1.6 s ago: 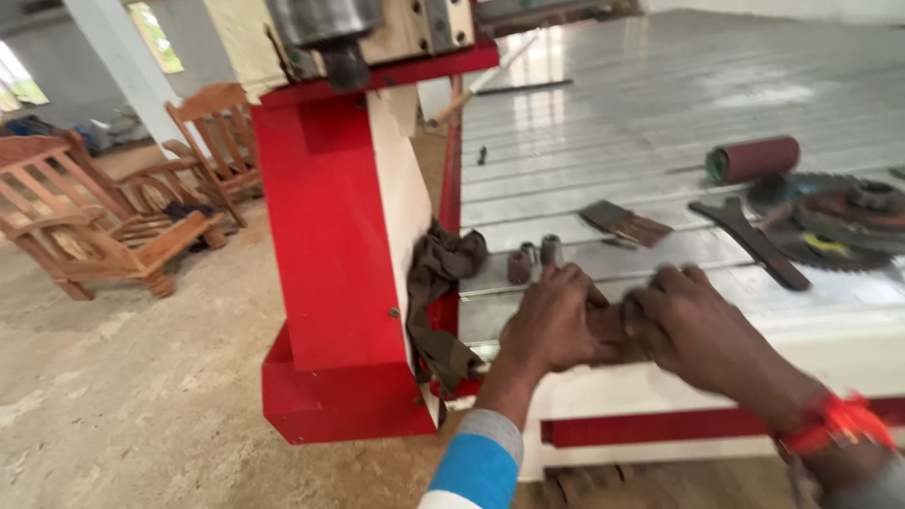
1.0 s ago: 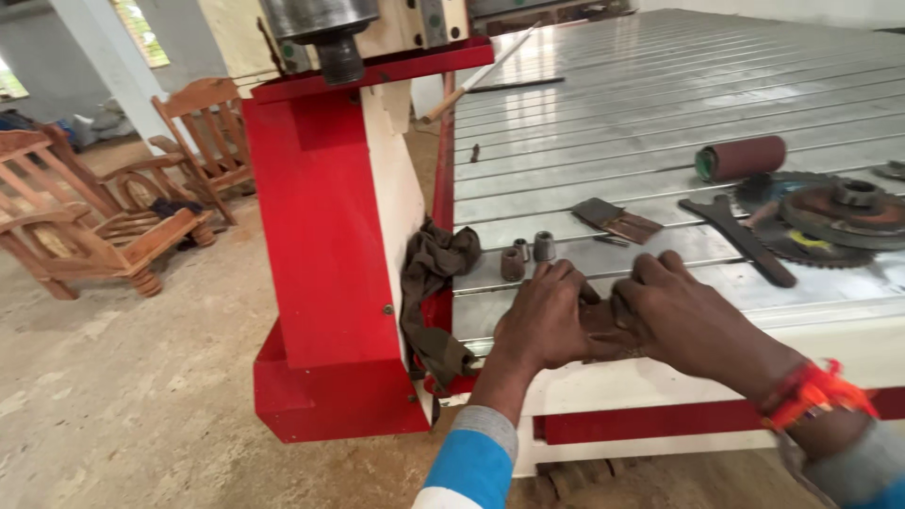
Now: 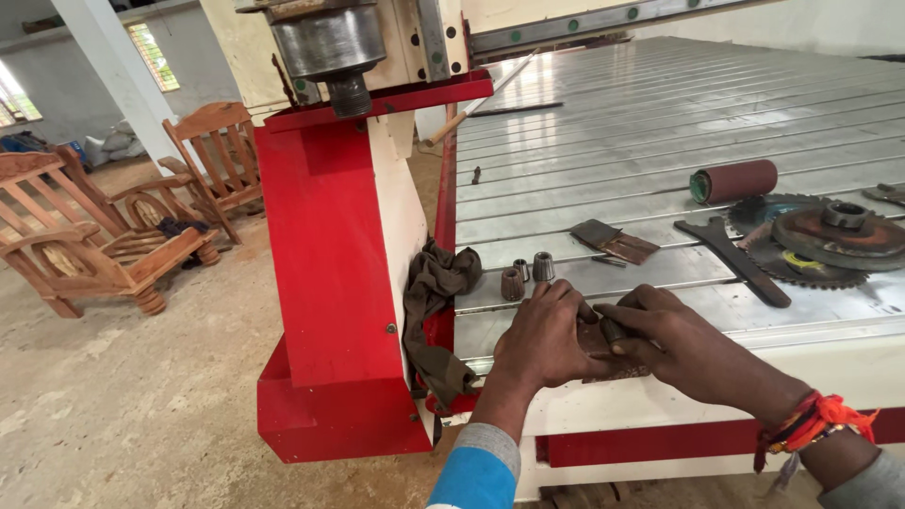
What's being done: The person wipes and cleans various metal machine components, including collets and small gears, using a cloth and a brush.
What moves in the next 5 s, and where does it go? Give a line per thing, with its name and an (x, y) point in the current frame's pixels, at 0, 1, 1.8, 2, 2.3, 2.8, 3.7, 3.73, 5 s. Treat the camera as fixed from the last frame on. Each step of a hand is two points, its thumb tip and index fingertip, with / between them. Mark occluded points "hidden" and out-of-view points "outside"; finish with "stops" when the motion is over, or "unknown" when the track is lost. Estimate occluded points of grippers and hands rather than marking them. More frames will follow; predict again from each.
slotted steel collet: (612, 331) (622, 337) (619, 325) (627, 341) (619, 335) (622, 344) (614, 324) (615, 327) (623, 348)
right hand: (621, 349)/(601, 316) (631, 344)/(620, 314) (625, 333)/(614, 307) (624, 338)/(612, 313) (620, 338)/(605, 316) (626, 350)/(610, 329) (622, 333)/(599, 303) (621, 335)/(600, 306) (627, 347)/(617, 330)

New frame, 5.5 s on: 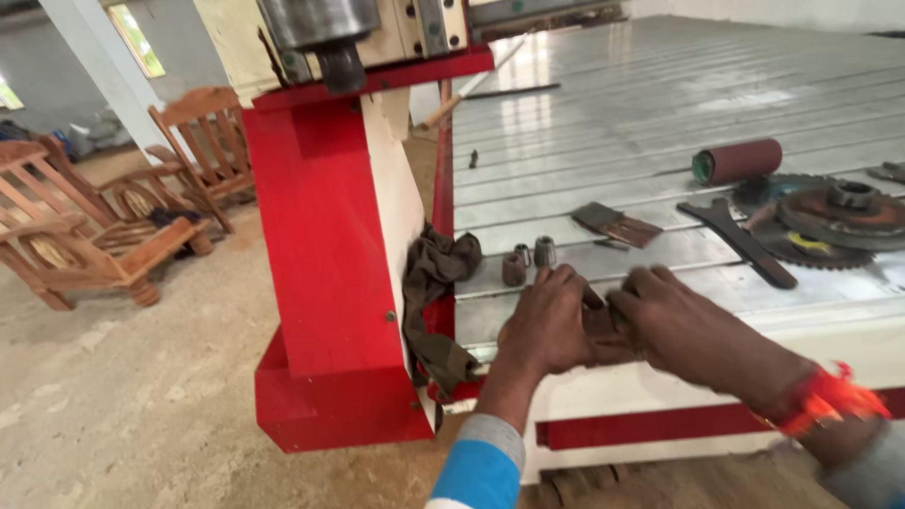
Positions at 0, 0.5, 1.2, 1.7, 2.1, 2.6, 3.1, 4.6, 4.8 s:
slotted steel collet: (619, 320) (617, 310) (626, 321) (627, 315) (629, 322) (624, 306) (635, 323) (689, 292) (686, 296)
left hand: (634, 365)/(583, 301) (628, 366)/(580, 307) (633, 369)/(589, 308) (624, 365)/(588, 312) (624, 360)/(588, 308) (626, 363)/(589, 312) (620, 352)/(588, 304) (618, 366)/(587, 310) (616, 366)/(587, 310)
right hand: (640, 340)/(615, 307) (636, 337)/(612, 305) (642, 337)/(619, 310) (640, 330)/(629, 300) (645, 332)/(632, 297) (638, 326)/(632, 297) (637, 331)/(634, 295) (708, 304)/(664, 273) (714, 305)/(664, 276)

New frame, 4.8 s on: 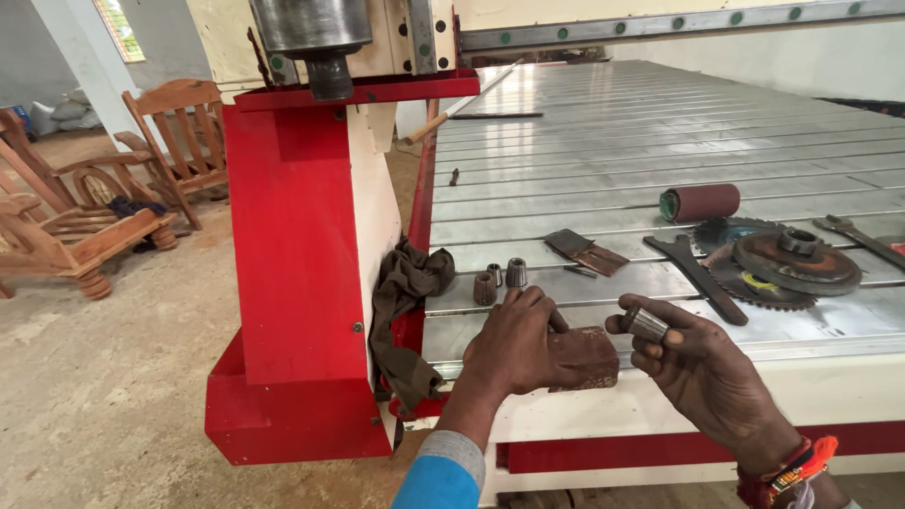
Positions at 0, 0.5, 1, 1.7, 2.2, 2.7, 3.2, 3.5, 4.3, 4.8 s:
slotted steel collet: (646, 325) (596, 342) (587, 345) hidden hidden hidden (596, 354) (599, 357) (598, 332) (603, 338)
right hand: (672, 335)/(627, 304) (601, 352)/(589, 315) (599, 350)/(580, 328) (585, 360)/(596, 341) (592, 350)/(578, 306) (597, 362)/(582, 336) (604, 363)/(587, 334) (608, 365)/(590, 330) (604, 351)/(599, 321) (602, 350)/(596, 315)

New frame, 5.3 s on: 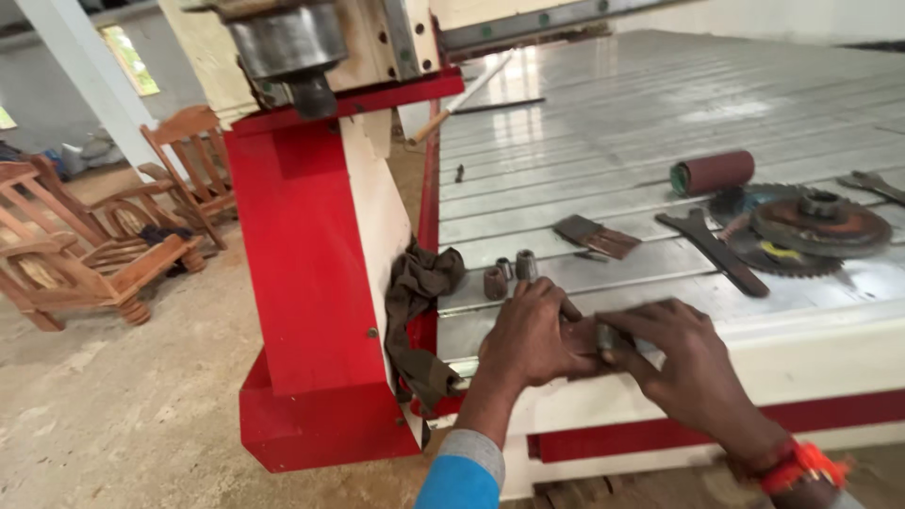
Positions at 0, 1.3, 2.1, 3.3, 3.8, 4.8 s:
slotted steel collet: (605, 338) (606, 322) (604, 327) (606, 331) (601, 317) (613, 341)
left hand: (594, 366)/(567, 316) (596, 365)/(569, 314) (610, 377)/(567, 319) (595, 360)/(568, 306) (601, 367)/(567, 317) (601, 371)/(564, 305)

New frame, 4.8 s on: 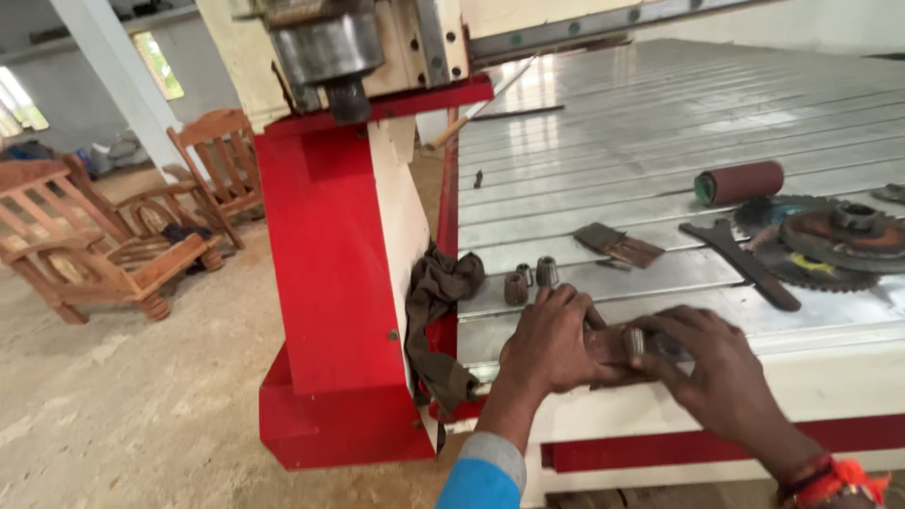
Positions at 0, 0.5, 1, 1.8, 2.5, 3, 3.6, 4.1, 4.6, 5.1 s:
slotted steel collet: (635, 344) (628, 322) (631, 311) (629, 279) (665, 272) (626, 312) (627, 319) (624, 302) (648, 280) (659, 279)
left hand: (622, 373)/(584, 306) (628, 374)/(585, 311) (622, 369)/(585, 316) (615, 372)/(583, 314) (615, 372)/(584, 321) (621, 369)/(584, 317) (625, 359)/(588, 314) stops
right hand: (638, 350)/(642, 314) (639, 344)/(644, 307) (637, 335)/(641, 303) (642, 284)/(630, 277) (690, 260)/(652, 254) (625, 324)/(622, 305) (627, 326)/(625, 311) (624, 304)/(624, 293) (654, 282)/(642, 283) (678, 272)/(656, 278)

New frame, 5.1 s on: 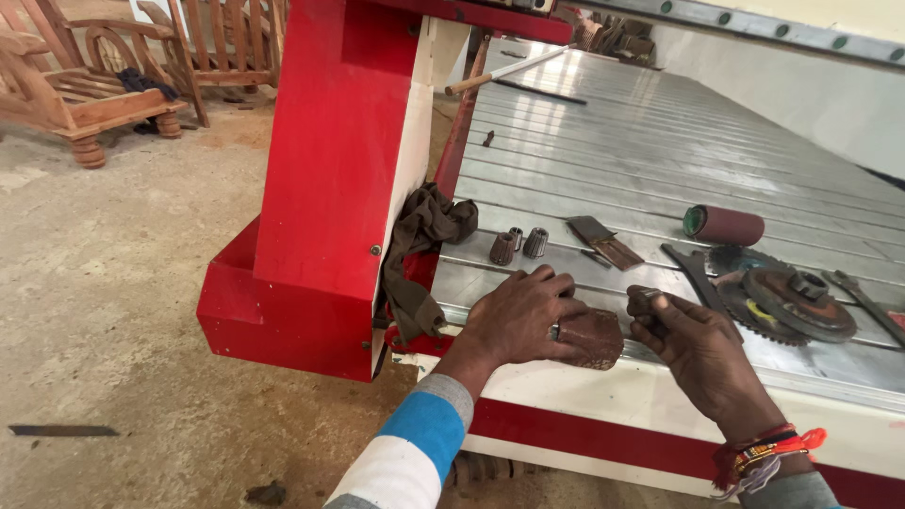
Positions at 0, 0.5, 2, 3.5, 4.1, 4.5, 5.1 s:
slotted steel collet: (641, 300) (603, 328) (606, 328) (614, 329) (609, 332) (611, 339) (626, 327)
left hand: (582, 362)/(575, 312) (581, 359)/(579, 308) (592, 366)/(581, 309) (600, 373)/(592, 309) (603, 374)/(593, 311) (597, 372)/(589, 309) (593, 377)/(586, 314)
right hand: (662, 298)/(637, 298) (603, 336)/(608, 325) (607, 332)/(605, 320) (617, 336)/(619, 325) (610, 343)/(614, 336) (608, 350)/(607, 329) (618, 335)/(620, 321)

